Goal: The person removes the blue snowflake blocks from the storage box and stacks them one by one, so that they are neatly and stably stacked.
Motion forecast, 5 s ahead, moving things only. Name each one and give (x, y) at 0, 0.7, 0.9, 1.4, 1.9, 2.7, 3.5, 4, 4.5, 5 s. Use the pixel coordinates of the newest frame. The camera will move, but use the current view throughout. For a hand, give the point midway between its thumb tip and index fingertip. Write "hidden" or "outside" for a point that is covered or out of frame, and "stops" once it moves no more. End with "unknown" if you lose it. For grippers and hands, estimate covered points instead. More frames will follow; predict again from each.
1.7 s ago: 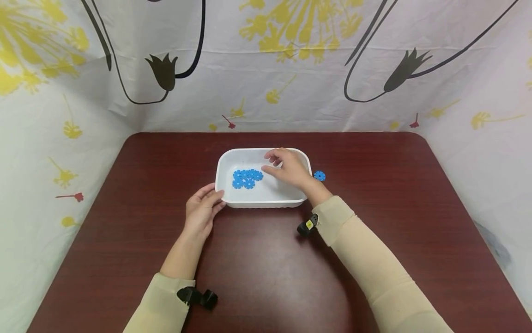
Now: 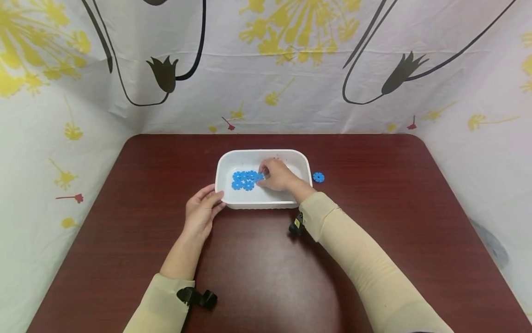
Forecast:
blue snowflake block: (260, 177) (260, 177) (260, 177) (262, 172) (273, 164) (302, 159) (322, 166) (320, 173) stops
right hand: (264, 179) (264, 180) (263, 179) (266, 174) (277, 167) (305, 161) (325, 168) (325, 175) stops

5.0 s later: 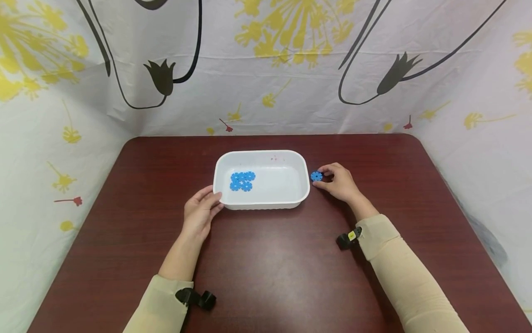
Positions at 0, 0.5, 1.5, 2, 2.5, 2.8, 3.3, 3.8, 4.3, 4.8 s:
right hand: (322, 178) (322, 178) (313, 158) (292, 156) (269, 167) (263, 170) (255, 173) (250, 176) (250, 187) (256, 194)

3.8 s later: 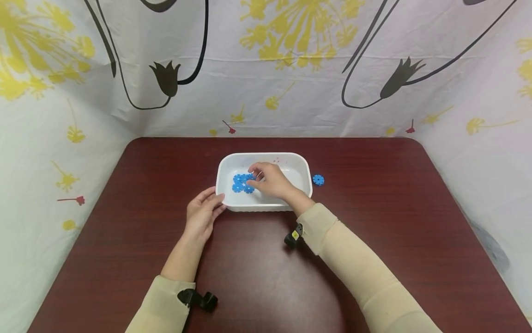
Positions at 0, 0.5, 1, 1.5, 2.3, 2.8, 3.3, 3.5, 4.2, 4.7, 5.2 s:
blue snowflake block: (249, 189) (248, 188) (253, 193) (255, 194) (263, 187) (264, 182) (270, 173) (273, 171) (290, 161) (303, 159) (316, 162)
right hand: (252, 177) (252, 189) (258, 196) (260, 194) (266, 190) (267, 185) (273, 177) (276, 174) (293, 164) (307, 161) (320, 164)

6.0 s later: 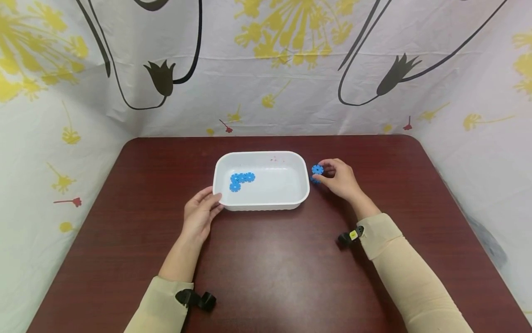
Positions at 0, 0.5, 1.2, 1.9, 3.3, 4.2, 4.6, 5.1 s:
right hand: (321, 171) (321, 176) (321, 178) (317, 162) (273, 164) (257, 168) (254, 168) (254, 171)

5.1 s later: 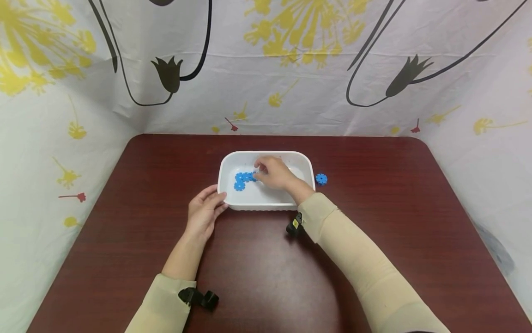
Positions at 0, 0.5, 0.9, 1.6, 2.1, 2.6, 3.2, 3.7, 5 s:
blue snowflake block: (254, 177) (256, 175) (256, 177) (254, 179) (255, 174) (261, 170) (271, 165) (280, 161) (307, 157)
right hand: (259, 171) (259, 176) (261, 180) (258, 181) (257, 178) (265, 173) (276, 168) (284, 164) (311, 159)

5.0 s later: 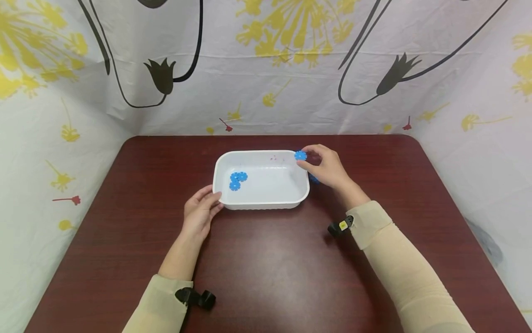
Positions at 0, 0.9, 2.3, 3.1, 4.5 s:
blue snowflake block: (300, 155) (313, 163) (316, 174) (316, 174) hidden
right hand: (305, 157) (317, 164) (321, 176) (321, 177) (289, 156)

